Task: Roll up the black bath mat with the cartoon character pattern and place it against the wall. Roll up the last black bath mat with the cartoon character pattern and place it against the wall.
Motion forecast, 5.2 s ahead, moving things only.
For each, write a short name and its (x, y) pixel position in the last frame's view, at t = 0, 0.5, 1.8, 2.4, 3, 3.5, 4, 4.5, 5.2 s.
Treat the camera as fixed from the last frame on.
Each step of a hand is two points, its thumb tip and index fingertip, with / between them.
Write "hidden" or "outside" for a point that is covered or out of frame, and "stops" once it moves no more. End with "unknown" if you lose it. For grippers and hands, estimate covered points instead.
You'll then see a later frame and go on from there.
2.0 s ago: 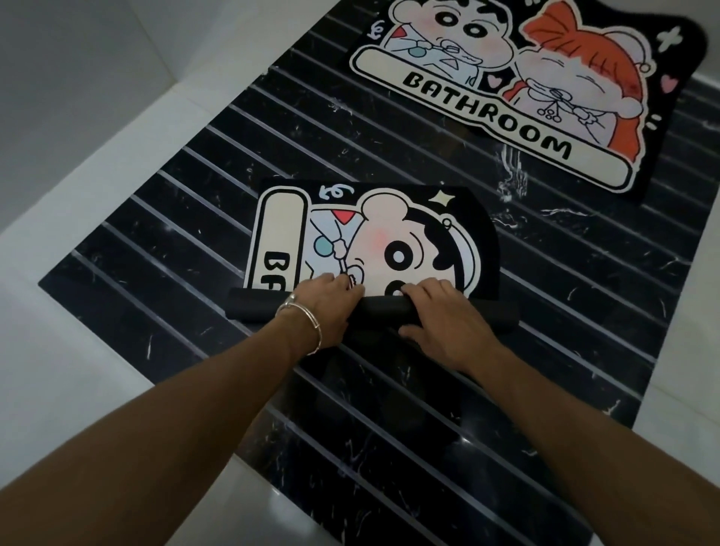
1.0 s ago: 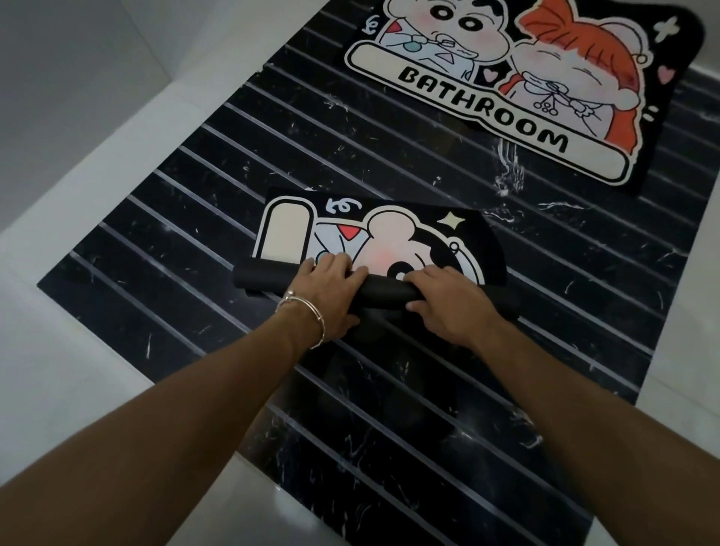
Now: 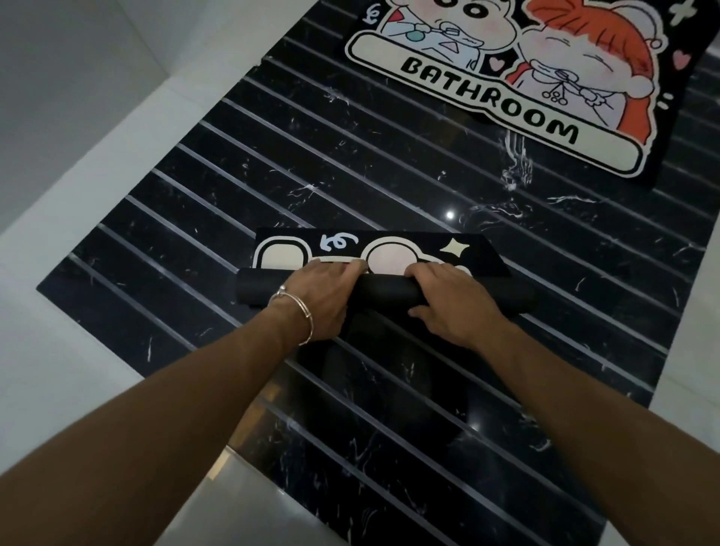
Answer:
black cartoon bath mat: (382, 279) (391, 289) (363, 289) (159, 345) outside outside outside outside hidden
left hand: (350, 301)/(365, 261) (358, 295)/(363, 265) (335, 295)/(361, 251) (218, 329)/(231, 304) (65, 388)/(88, 340) outside outside outside unknown
right hand: (406, 306)/(404, 272) (419, 313)/(412, 259) (405, 327)/(408, 290) (266, 331)/(239, 294) (104, 405)/(84, 327) outside outside outside unknown

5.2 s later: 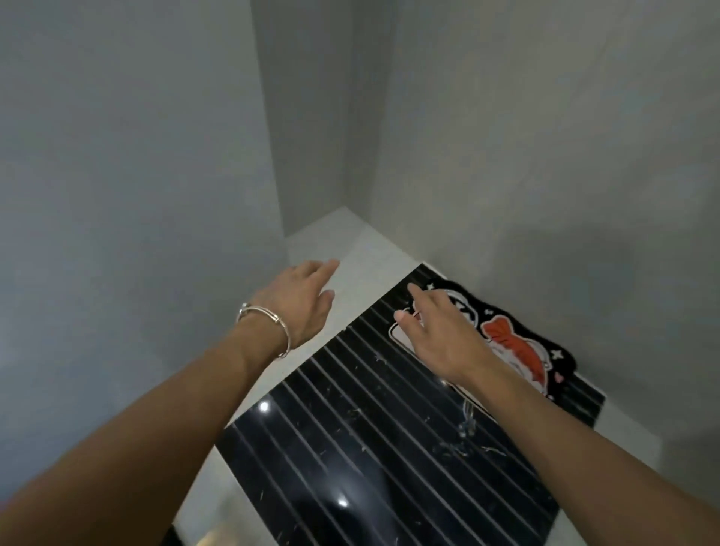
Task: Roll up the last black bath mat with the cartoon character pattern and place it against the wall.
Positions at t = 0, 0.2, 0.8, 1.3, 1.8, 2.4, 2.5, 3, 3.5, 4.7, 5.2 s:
black cartoon bath mat: (495, 343) (495, 343) (495, 343) (495, 343) (495, 343) (495, 343) (495, 343) (495, 343) (495, 343) (475, 335) (461, 359)
left hand: (333, 283)/(337, 249) (374, 110)/(382, 67) outside outside outside (544, 207)/(540, 200) (524, 240)/(521, 231) (462, 330)/(464, 319) (487, 369)/(501, 352) (512, 379)/(509, 367) unknown
right hand: (398, 307)/(409, 277) (495, 147)/(500, 134) unknown

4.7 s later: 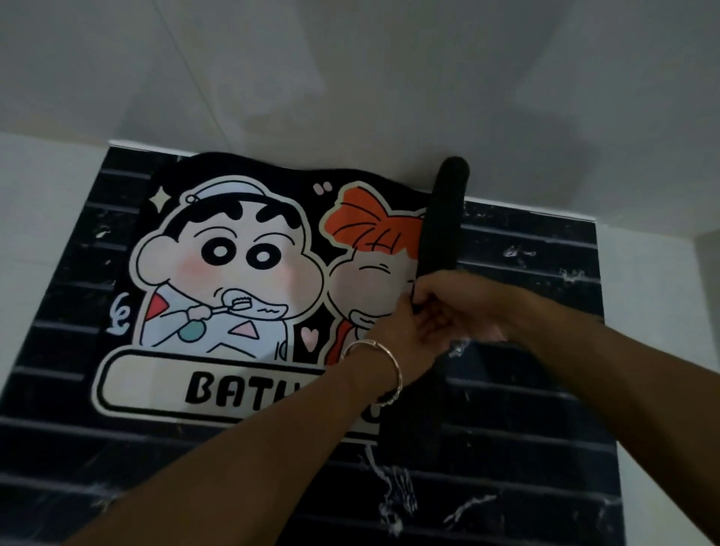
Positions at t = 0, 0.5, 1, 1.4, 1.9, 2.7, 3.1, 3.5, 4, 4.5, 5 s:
black cartoon bath mat: (298, 298) (308, 364) (306, 372) (310, 369) (304, 406) (304, 410) (305, 415) (308, 419) (308, 422) (311, 424) (319, 424)
right hand: (412, 307)/(408, 316) (427, 309)/(435, 272) (304, 273)/(328, 228) (323, 281)/(355, 238) (384, 256)/(392, 219) (262, 241)/(268, 221) (259, 298)/(278, 271) (261, 324)/(279, 307) (267, 301)/(291, 287) (269, 275)/(275, 269) (297, 293)/(267, 243)

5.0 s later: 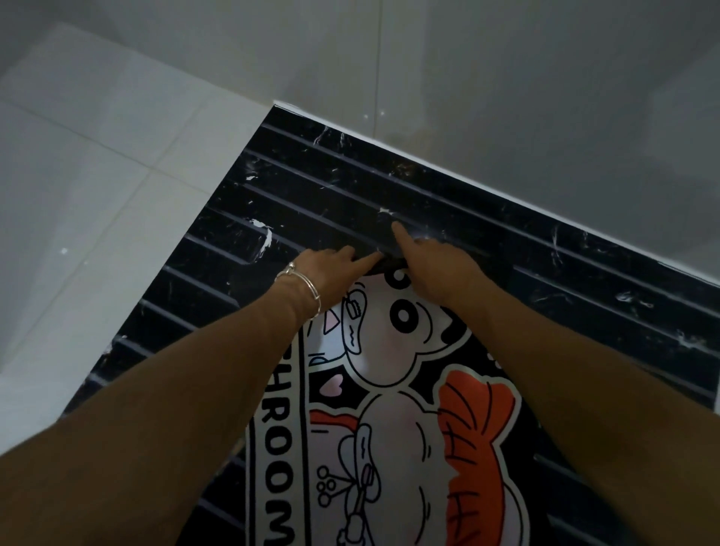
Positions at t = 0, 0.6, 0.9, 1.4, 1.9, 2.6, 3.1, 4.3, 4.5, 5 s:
black cartoon bath mat: (391, 396) (387, 384) (384, 390) (385, 394) (383, 397) (386, 424) (383, 401) (368, 404) stops
left hand: (350, 270)/(386, 233) (353, 261)/(376, 225) (358, 262)/(373, 224) (353, 279)/(366, 245) (351, 289)/(360, 255) (364, 325)/(365, 288) (367, 300)/(375, 274) (358, 316)/(381, 274) (347, 321)/(385, 272) (359, 322)/(384, 268)
right hand: (407, 273)/(392, 221) (396, 261)/(394, 239) (377, 261)/(383, 247) (378, 271)/(375, 247) (390, 291)/(376, 254) (384, 329)/(388, 299) (392, 317)/(399, 288) (401, 326)/(394, 283) (402, 327)/(395, 283) (390, 323)/(392, 280)

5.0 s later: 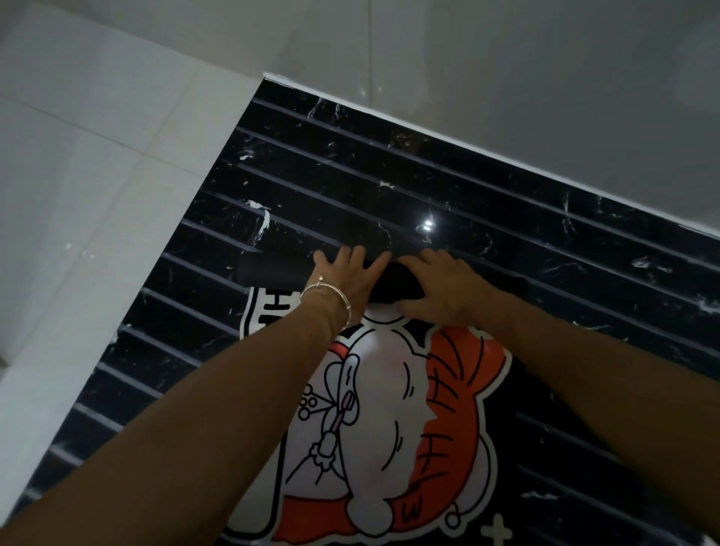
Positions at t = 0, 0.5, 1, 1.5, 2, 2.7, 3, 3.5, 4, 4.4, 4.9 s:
black cartoon bath mat: (377, 383) (376, 398) (376, 409) (391, 334) (392, 340) (391, 372) (392, 358) (396, 302) (392, 313) (391, 322) (392, 325)
left hand: (363, 301)/(386, 245) (357, 315)/(372, 283) (358, 324)/(370, 309) (366, 274)/(393, 232) (369, 286)/(387, 238) (366, 327)/(373, 290) (374, 310)/(374, 278) (375, 292)/(372, 256) (366, 302)/(378, 248) (361, 313)/(375, 278) (363, 310)/(378, 275)
right hand: (394, 300)/(395, 256) (391, 328)/(389, 286) (400, 342)/(389, 310) (400, 277)/(401, 233) (401, 293)/(391, 244) (404, 341)/(399, 304) (403, 325)/(406, 301) (408, 298)/(413, 266) (409, 321)/(401, 274) (406, 335)/(403, 286) (404, 332)/(406, 295)

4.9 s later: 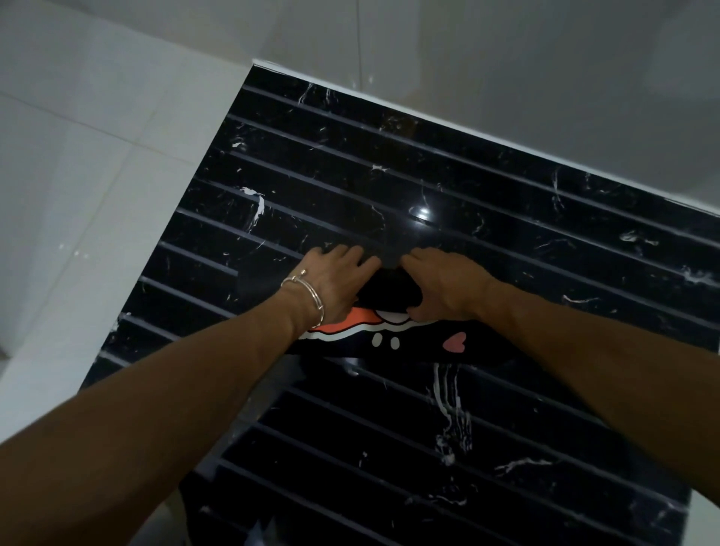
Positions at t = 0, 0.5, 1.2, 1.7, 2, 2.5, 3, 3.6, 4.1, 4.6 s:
black cartoon bath mat: (388, 304) (389, 274) (391, 301) (391, 277) (379, 194) (353, 215) (250, 193) hidden hidden hidden
left hand: (359, 290)/(373, 256) (365, 282)/(382, 225) (362, 316)/(370, 264) (369, 309)/(372, 275) (383, 222)/(364, 203) (360, 232)/(369, 228) (297, 251)/(257, 223) unknown
right hand: (400, 310)/(401, 274) (394, 296)/(397, 243) (405, 334)/(399, 280) (415, 284)/(406, 251) (405, 176)/(426, 112) (328, 169)/(360, 173) (182, 126)/(295, 121) unknown

